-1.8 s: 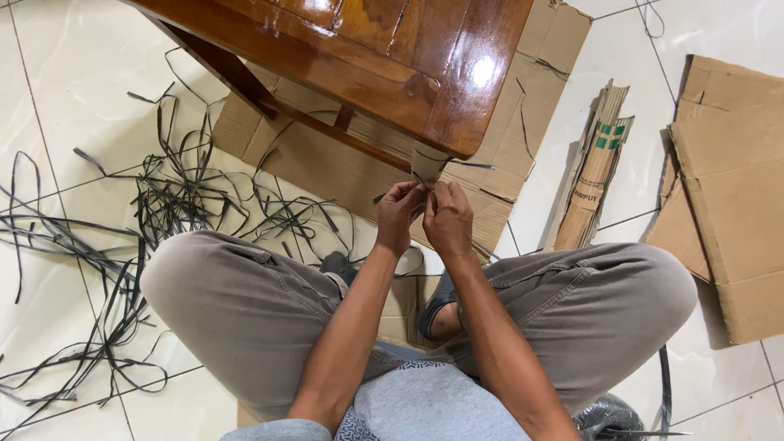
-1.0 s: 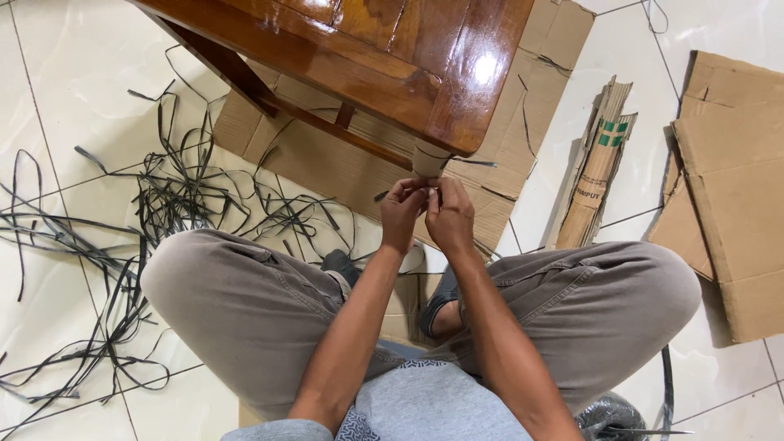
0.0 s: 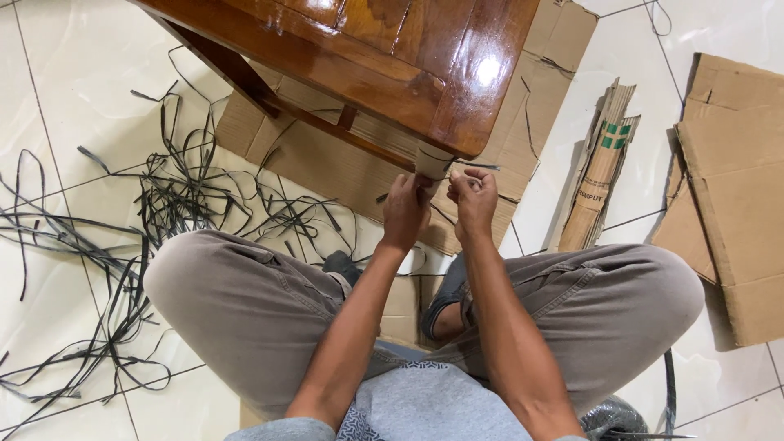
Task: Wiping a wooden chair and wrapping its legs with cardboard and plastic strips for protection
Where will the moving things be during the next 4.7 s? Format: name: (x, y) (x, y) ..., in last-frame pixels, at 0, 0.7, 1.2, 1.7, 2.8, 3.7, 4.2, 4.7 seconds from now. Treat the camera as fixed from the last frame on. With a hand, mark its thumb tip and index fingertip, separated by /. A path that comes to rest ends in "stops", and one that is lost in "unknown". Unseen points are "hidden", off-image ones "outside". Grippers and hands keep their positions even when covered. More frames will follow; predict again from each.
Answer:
right hand: (456, 171)/(468, 170) (467, 165)/(463, 166) (460, 159)/(463, 158) (457, 169)/(456, 168) (440, 190)/(440, 186) (434, 187)/(435, 189) (436, 187)/(436, 190) (450, 186)/(439, 194)

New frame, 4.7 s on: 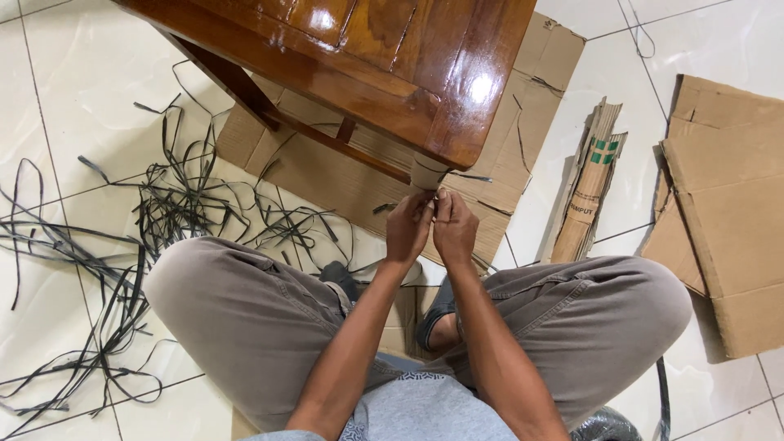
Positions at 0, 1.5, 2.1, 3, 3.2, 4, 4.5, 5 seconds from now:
right hand: (446, 191)/(436, 199) (432, 205)/(430, 202) (434, 203)/(430, 198) stops

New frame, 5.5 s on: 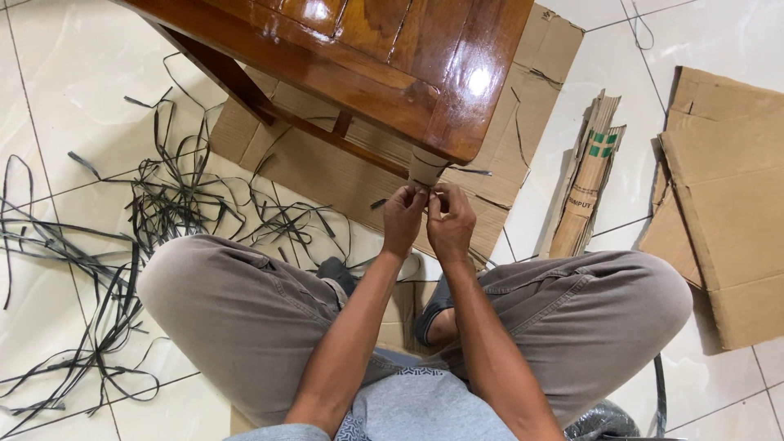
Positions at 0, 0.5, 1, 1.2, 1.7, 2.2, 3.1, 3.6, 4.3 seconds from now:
right hand: (434, 194)/(433, 189) (433, 195)/(429, 189) (430, 195)/(429, 192) (432, 194)/(430, 192) (433, 195)/(431, 193) (434, 193)/(434, 188) (444, 190)/(450, 184) (444, 191)/(447, 185) (436, 194)/(442, 193)

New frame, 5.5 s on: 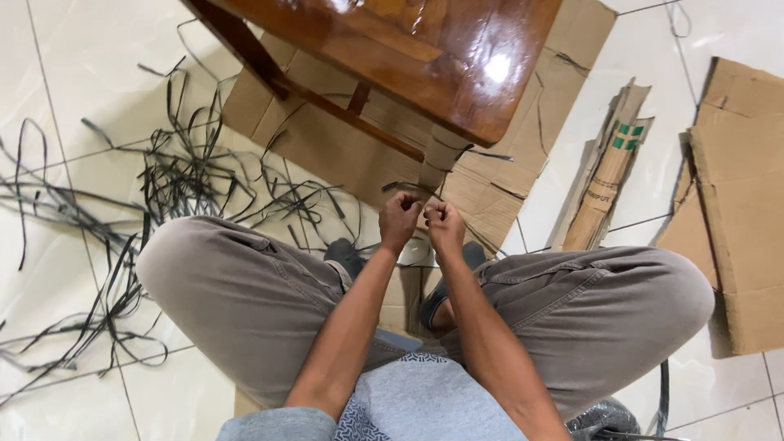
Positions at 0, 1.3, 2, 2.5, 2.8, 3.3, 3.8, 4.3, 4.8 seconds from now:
short black plastic strip: hidden (320, 212) (301, 206) (349, 195) (361, 201) (358, 205) (283, 165) hidden hidden
long black plastic strip: hidden (314, 277) (314, 277) (314, 277) (314, 277) (314, 277) (314, 277) (341, 249) (326, 241)
left hand: (419, 204)/(419, 200) (337, 224)/(335, 218) (307, 192)/(303, 189) (374, 231)/(378, 224) (360, 220)/(357, 211) (363, 216)/(362, 217) (269, 170)/(268, 180) (202, 204)/(183, 187) (314, 237)/(328, 206)
right hand: (430, 210)/(429, 208) (367, 240)/(369, 237) (367, 235)/(368, 232) (367, 196)/(360, 199) (374, 197)/(369, 201) (383, 180)/(378, 196) (383, 183)/(378, 190) (354, 233)/(355, 226) (347, 238)/(346, 228)

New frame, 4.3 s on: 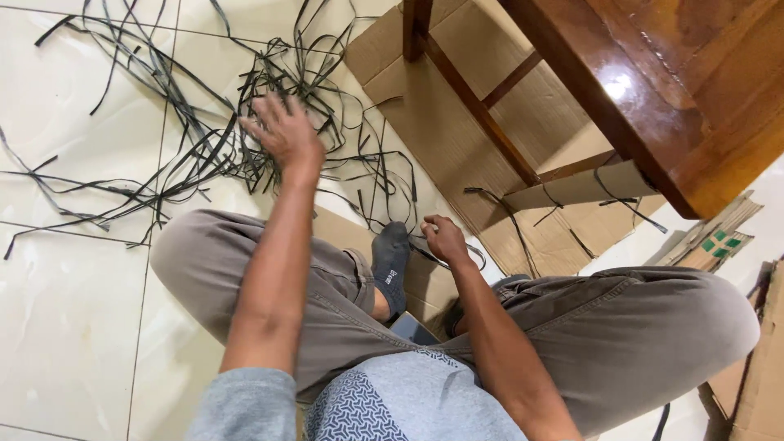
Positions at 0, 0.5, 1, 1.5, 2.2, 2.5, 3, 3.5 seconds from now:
long black plastic strip: (443, 249) (438, 235) (408, 231) (390, 215) (479, 214) (482, 217) (463, 203) (424, 196)
left hand: (303, 131)/(294, 105) (382, 211)/(410, 189) (350, 209)/(344, 196) (331, 191)/(326, 190) (440, 235)/(446, 226) (442, 230)/(444, 224) (404, 202)/(396, 192) (367, 202)/(361, 192)
right hand: (423, 227)/(424, 219) (417, 228)/(417, 218) (423, 226)/(422, 218) (430, 224)/(426, 219) (499, 240)/(504, 234) (490, 246)/(487, 227) (475, 204)/(467, 197) (517, 273)/(524, 270)

